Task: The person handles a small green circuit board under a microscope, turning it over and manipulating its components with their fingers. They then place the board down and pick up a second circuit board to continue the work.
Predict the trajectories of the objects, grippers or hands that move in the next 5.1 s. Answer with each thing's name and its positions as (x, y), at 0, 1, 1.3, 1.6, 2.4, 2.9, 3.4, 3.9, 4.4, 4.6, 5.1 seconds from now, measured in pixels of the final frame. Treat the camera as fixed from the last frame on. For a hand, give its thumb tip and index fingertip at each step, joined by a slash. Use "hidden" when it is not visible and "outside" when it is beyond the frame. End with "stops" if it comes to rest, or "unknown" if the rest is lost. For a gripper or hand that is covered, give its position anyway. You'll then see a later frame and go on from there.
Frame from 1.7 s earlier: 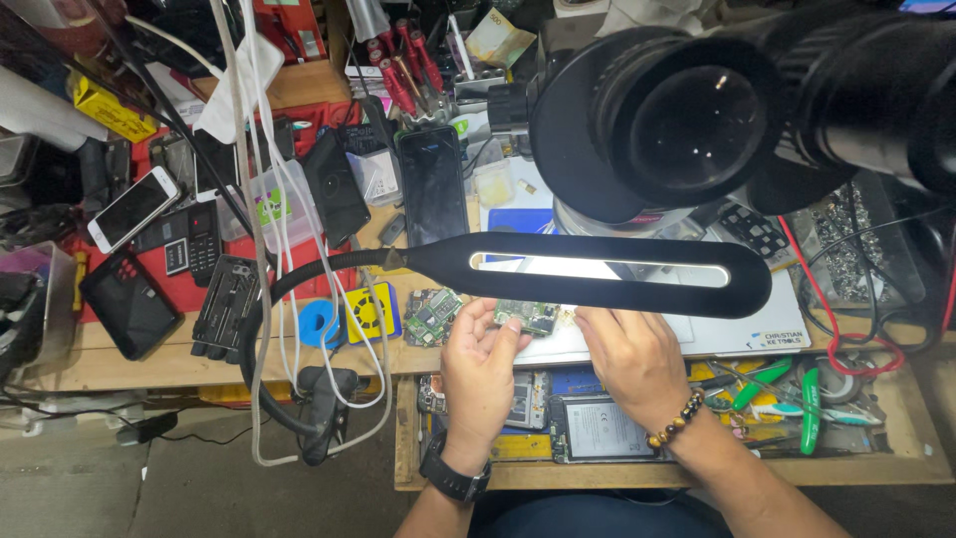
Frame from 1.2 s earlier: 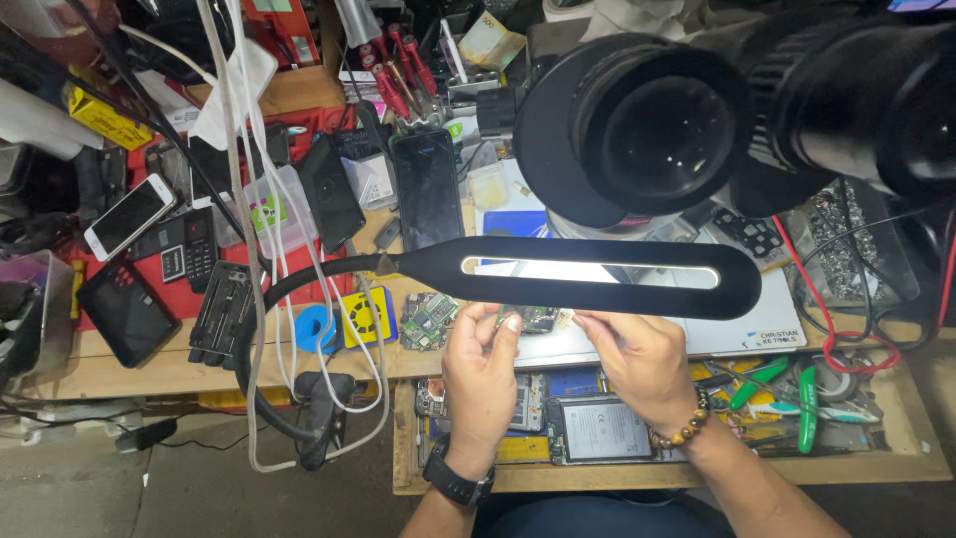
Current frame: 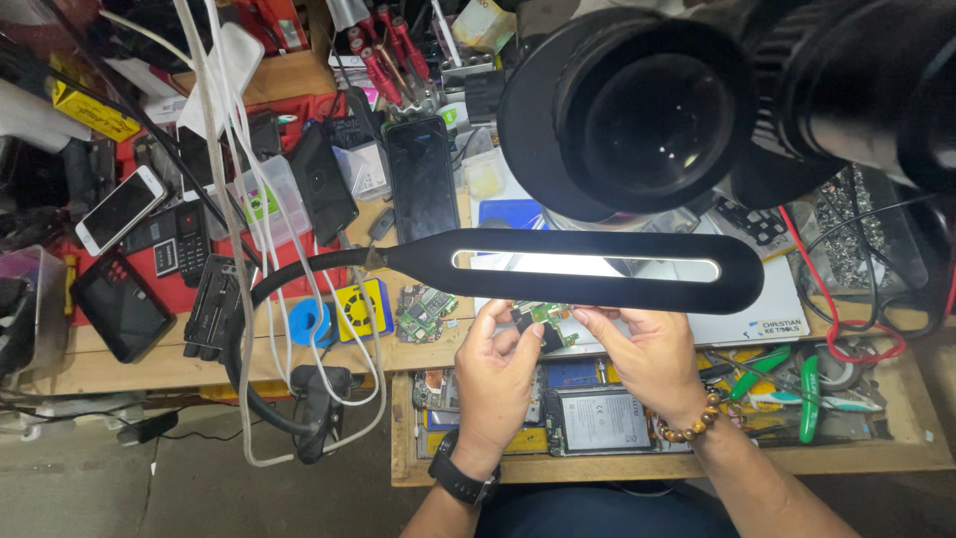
green circuit board with black patch: (544, 326) (568, 327) (568, 326) (565, 323) (567, 324) (567, 323) (570, 323) (567, 325) (528, 319) stops
left hand: (539, 328)/(527, 298) (535, 323)/(552, 309) (533, 322)/(553, 316) (540, 326)/(552, 319) (538, 324)/(551, 317) (531, 324)/(553, 310) (537, 330)/(552, 311) (534, 331)/(545, 311) (492, 326)/(495, 301) (495, 329)/(500, 302) (504, 328)/(501, 296)
right hand: (580, 316)/(575, 298) (566, 324)/(562, 309) (566, 328)/(558, 313) (563, 333)/(558, 317) (557, 334)/(558, 316) (563, 339)/(559, 322) (563, 344)/(557, 325) (566, 343)/(565, 309) (589, 310)/(589, 296) (578, 305)/(584, 295) (590, 311)/(579, 290)

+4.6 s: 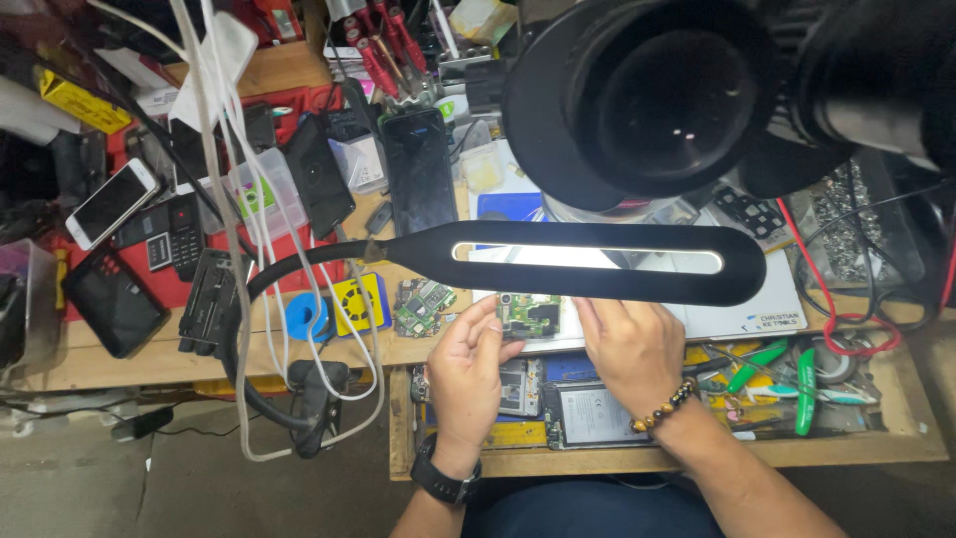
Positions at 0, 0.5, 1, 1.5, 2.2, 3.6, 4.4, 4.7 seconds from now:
green circuit board with black patch: (529, 315) (533, 312) (539, 315) (559, 318) (563, 317) (583, 321) (591, 322) (590, 322)
left hand: (494, 323)/(498, 297) (503, 322)/(500, 290) (510, 324)/(508, 289) (534, 331)/(535, 292) (539, 325)/(547, 296) (550, 326)/(551, 295) (558, 325)/(561, 298) (553, 325)/(562, 298)
right hand: (576, 299)/(583, 289) (589, 305)/(578, 284) (591, 310)/(588, 290) (575, 322)/(572, 306) (568, 331)/(560, 314) (569, 328)/(572, 292) (575, 328)/(576, 303) (575, 327)/(578, 299)

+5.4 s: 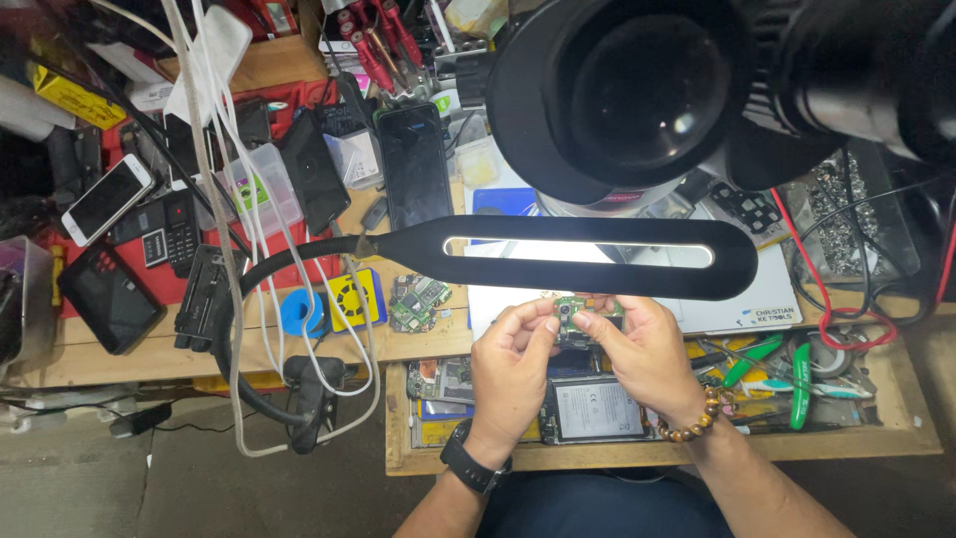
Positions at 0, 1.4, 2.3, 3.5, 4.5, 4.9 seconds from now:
green circuit board with black patch: (586, 318) (572, 314) (547, 303) (550, 299) (542, 309) (546, 327)
green circuit board with silver shields: (418, 300) (418, 300) (424, 298) (474, 303) (497, 298) (512, 299)
left hand: (554, 320)/(556, 304) (539, 317)/(543, 297) (425, 331)/(403, 301) (472, 339)/(439, 292) (479, 306)/(480, 281) (488, 277)/(495, 263)
right hand: (578, 317)/(572, 295) (589, 313)/(583, 284) (571, 293)/(563, 272) (567, 309)/(565, 282) (572, 306)/(568, 293) (565, 318)/(554, 292)

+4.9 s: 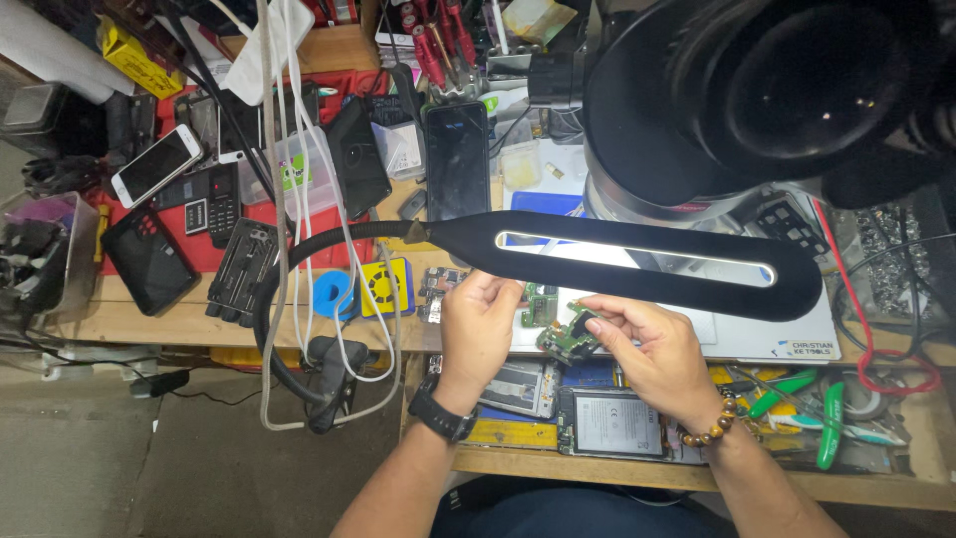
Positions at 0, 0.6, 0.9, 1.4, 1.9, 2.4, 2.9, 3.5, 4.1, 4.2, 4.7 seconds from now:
green circuit board with black patch: (572, 336) (569, 326) (569, 325) (578, 318) (580, 318) (579, 319) (579, 319) (578, 319) (577, 323) stops
dark circuit board with copper shields: (441, 291) (441, 291) (441, 291) (441, 291) (452, 290) (460, 288) (457, 291) (445, 279) (459, 288) (495, 301) (550, 318)
left hand: (518, 280)/(526, 267) (540, 282)/(548, 272) (547, 283)/(552, 274) (551, 294)/(557, 287) (465, 311)/(431, 279) (453, 298)/(442, 279) (467, 320)/(449, 293) (443, 305)/(439, 286) (449, 313)/(441, 288) (481, 322)/(474, 298) (541, 334)/(548, 324)

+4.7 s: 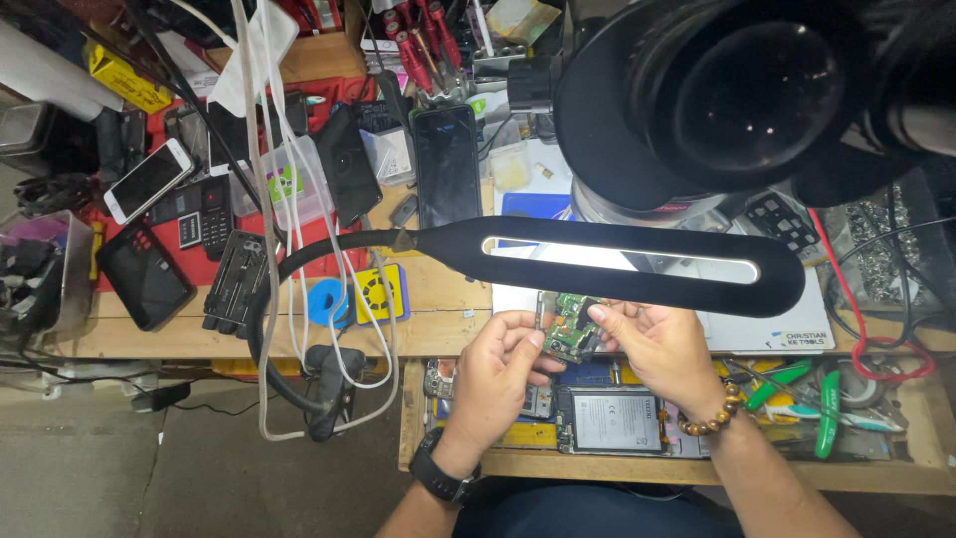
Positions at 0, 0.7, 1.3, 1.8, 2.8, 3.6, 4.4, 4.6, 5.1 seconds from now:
green circuit board with black patch: (571, 326) (563, 318) (572, 315) (538, 248) (555, 232) stops
left hand: (538, 334)/(544, 323) (560, 333)/(546, 297) (573, 333)/(553, 289) (526, 262)/(516, 242) (540, 234)/(528, 232) (537, 484)/(524, 447) (540, 524)/(529, 487) (485, 427)/(474, 387) (490, 415)/(482, 403)
right hand: (599, 315)/(593, 307) (580, 328)/(585, 315) (576, 347)/(589, 285) (569, 350)/(581, 294) (576, 355)/(580, 322) (625, 456)/(636, 391) (631, 469)/(644, 413) (609, 451)/(613, 405) (572, 445)/(572, 407)

